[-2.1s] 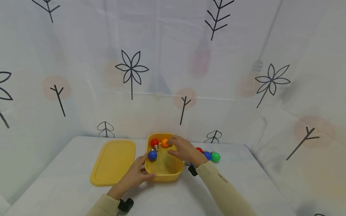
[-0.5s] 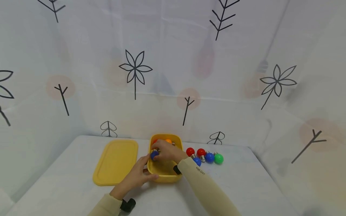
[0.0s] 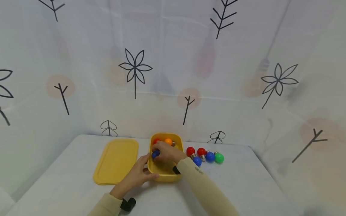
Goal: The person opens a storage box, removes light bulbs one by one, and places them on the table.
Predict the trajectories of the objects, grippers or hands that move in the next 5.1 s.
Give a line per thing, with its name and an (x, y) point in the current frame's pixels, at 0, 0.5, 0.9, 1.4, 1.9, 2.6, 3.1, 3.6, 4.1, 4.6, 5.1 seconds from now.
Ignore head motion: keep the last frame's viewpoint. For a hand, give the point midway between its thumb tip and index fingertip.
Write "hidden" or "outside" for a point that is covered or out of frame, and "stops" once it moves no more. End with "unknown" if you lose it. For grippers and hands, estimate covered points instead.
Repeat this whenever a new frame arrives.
blue light bulb: (156, 154) (156, 155) (156, 154) (159, 147) (166, 147) (181, 151) (190, 154) (199, 157) (206, 159) (208, 162) (208, 164)
right hand: (157, 157) (158, 157) (158, 156) (161, 149) (168, 148) (182, 152) (192, 154) (200, 157) (208, 160) (210, 162) (210, 165)

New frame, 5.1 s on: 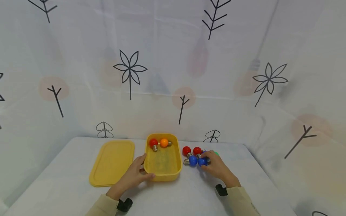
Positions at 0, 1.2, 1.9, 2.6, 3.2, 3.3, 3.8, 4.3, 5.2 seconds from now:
right hand: (206, 163) (204, 165) (200, 162) (191, 160) (180, 151) (178, 151) (171, 148) (168, 145) (166, 145)

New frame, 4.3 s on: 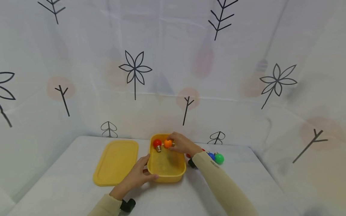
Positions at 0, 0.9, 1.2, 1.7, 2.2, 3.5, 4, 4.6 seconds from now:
orange light bulb: (169, 143) (168, 143) (167, 145) (165, 148) (164, 150) (172, 145) (178, 151) (190, 156)
right hand: (172, 146) (170, 146) (169, 148) (167, 151) (166, 153) (175, 148) (181, 153) (192, 158)

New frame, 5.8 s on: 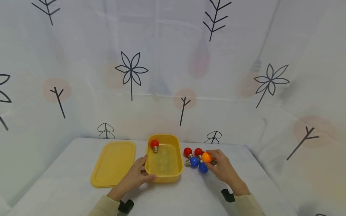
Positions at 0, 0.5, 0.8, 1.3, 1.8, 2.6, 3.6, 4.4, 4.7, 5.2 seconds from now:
orange light bulb: (208, 158) (211, 159) (212, 162) (213, 164) (211, 165) (213, 164) (222, 167) stops
right hand: (211, 159) (215, 160) (216, 162) (216, 166) (215, 166) (214, 162) (194, 161) (176, 151) (173, 147) (168, 143)

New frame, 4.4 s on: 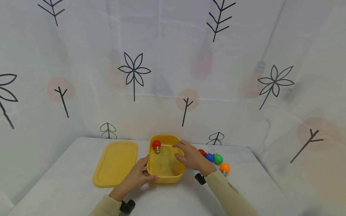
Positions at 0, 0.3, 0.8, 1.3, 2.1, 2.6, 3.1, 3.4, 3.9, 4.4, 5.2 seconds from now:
red light bulb: (157, 145) (157, 145) (157, 145) (157, 145) (156, 145) (157, 145) (157, 146) (158, 146) (158, 146) (159, 144) (163, 140)
right hand: (178, 152) (175, 148) (170, 143) (162, 141) (159, 145) (158, 147) (159, 148) (160, 148) (161, 148) (161, 146) (166, 142)

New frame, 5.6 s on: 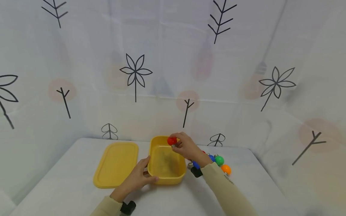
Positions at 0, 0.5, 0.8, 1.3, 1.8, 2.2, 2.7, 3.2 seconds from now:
red light bulb: (172, 142) (192, 148) (203, 151) (211, 157) (215, 161) (215, 164) (215, 167) (215, 167)
right hand: (175, 144) (195, 151) (206, 154) (215, 160) (219, 163) (219, 167) (218, 170) (218, 171)

